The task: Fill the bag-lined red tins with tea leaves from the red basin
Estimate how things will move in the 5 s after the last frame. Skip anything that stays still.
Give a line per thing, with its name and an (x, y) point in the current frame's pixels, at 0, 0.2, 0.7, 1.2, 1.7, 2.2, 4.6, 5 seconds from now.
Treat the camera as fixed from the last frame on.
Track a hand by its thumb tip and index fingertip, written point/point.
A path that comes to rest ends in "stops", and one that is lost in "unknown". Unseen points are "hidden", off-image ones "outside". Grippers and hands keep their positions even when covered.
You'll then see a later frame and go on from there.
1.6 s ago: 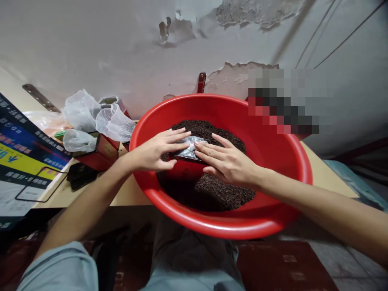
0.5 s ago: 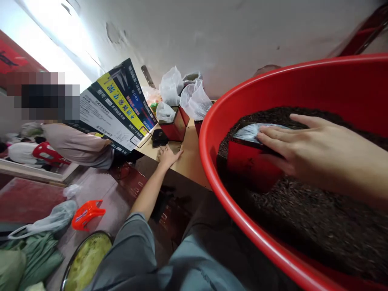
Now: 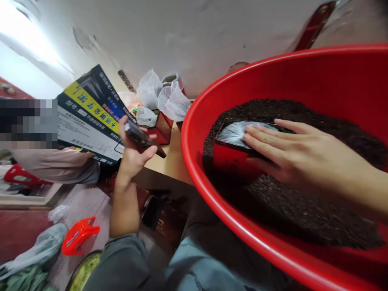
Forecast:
red tea tin: (238, 158) (238, 158) (238, 158) (238, 158) (238, 158) (238, 158) outside outside
black tin lid with gold emblem: (144, 139) (180, 114) (258, 128) (263, 136) (271, 141) (263, 137) (316, 117) (313, 122)
left hand: (156, 149)/(133, 120) (184, 131)/(165, 87) (241, 146)/(226, 127) (246, 161)/(285, 131) (263, 151)/(278, 118) (264, 144)/(259, 121) unknown
right hand: (256, 155)/(242, 141) (256, 154)/(239, 140) (273, 161)/(252, 151) (321, 124)/(313, 97) (304, 113)/(310, 72) (268, 140)/(259, 123) (341, 147)/(331, 112) (352, 146)/(335, 111)

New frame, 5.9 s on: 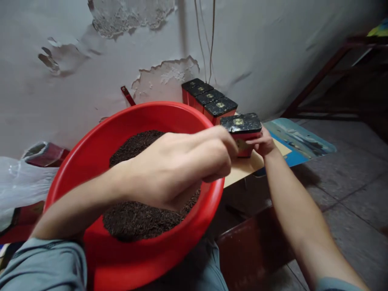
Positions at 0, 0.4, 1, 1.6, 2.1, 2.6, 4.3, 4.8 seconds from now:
red tea tin: (242, 142) (234, 133) stops
black tin lid with gold emblem: (241, 123) (236, 117) (231, 121) stops
bag-lined red tin: (25, 198) (25, 198) (25, 198) (60, 199) (96, 177) (140, 151) (162, 155) (163, 154)
left hand: (217, 174)/(218, 188) (189, 183)/(192, 190) (92, 214)/(103, 208) (68, 202)/(63, 192) unknown

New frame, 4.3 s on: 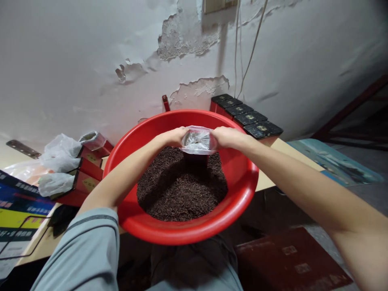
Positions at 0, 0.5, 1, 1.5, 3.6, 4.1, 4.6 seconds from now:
left hand: (186, 149)/(192, 133) (188, 151)/(191, 132) (184, 148)/(187, 132) (180, 144)/(188, 136) unknown

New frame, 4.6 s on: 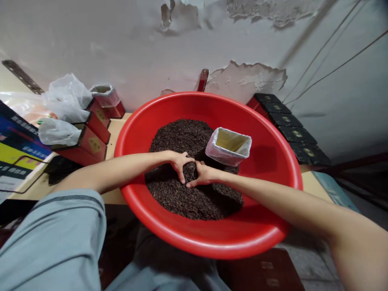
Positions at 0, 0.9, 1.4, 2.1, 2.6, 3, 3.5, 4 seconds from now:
handful of dark tea leaves: (190, 171) (190, 166) (226, 128) (245, 125) (220, 149) (204, 166) (186, 184) (185, 179)
left hand: (182, 187)/(194, 160) (182, 177)/(189, 161) (211, 146)/(218, 125) (237, 135)/(242, 124) (218, 154)/(215, 134) (164, 213)/(182, 172) (169, 196)/(186, 168) (173, 190)/(184, 164)

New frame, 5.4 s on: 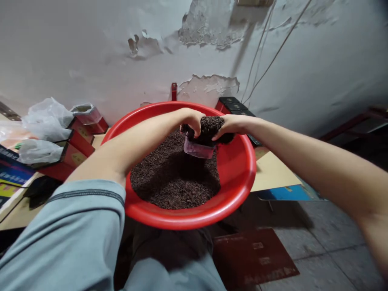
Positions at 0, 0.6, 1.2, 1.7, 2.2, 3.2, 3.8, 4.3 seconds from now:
handful of dark tea leaves: (210, 127) (209, 124) (187, 156) (171, 179) (171, 180) (173, 172) (171, 145) (205, 126)
left hand: (196, 140)/(205, 127) (203, 138)/(207, 123) (176, 149)/(177, 131) (163, 194)/(173, 168) (161, 191)/(171, 170) (167, 183)/(170, 165) (165, 157)/(168, 139) (196, 136)/(201, 124)
right hand: (209, 140)/(208, 131) (203, 136)/(205, 129) (183, 144)/(183, 141) (175, 194)/(168, 166) (179, 190)/(170, 167) (176, 184)/(174, 166) (175, 158)/(173, 140) (205, 138)/(205, 127)

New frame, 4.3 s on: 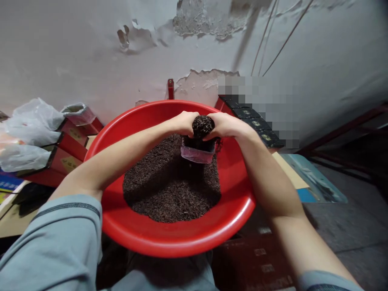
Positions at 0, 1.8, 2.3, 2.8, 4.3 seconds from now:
bag-lined red tin: (198, 154) (187, 148) (187, 144) (187, 144) (194, 142)
handful of dark tea leaves: (202, 127) hidden hidden hidden (164, 156)
left hand: (192, 138)/(198, 124) (153, 167)/(154, 151) (153, 168)/(157, 160) (165, 171)/(157, 151) (157, 161)/(163, 154)
right hand: (203, 141)/(203, 129) (185, 137)/(188, 127) (186, 137)/(193, 126) (187, 140)/(188, 128) (168, 161)/(167, 155)

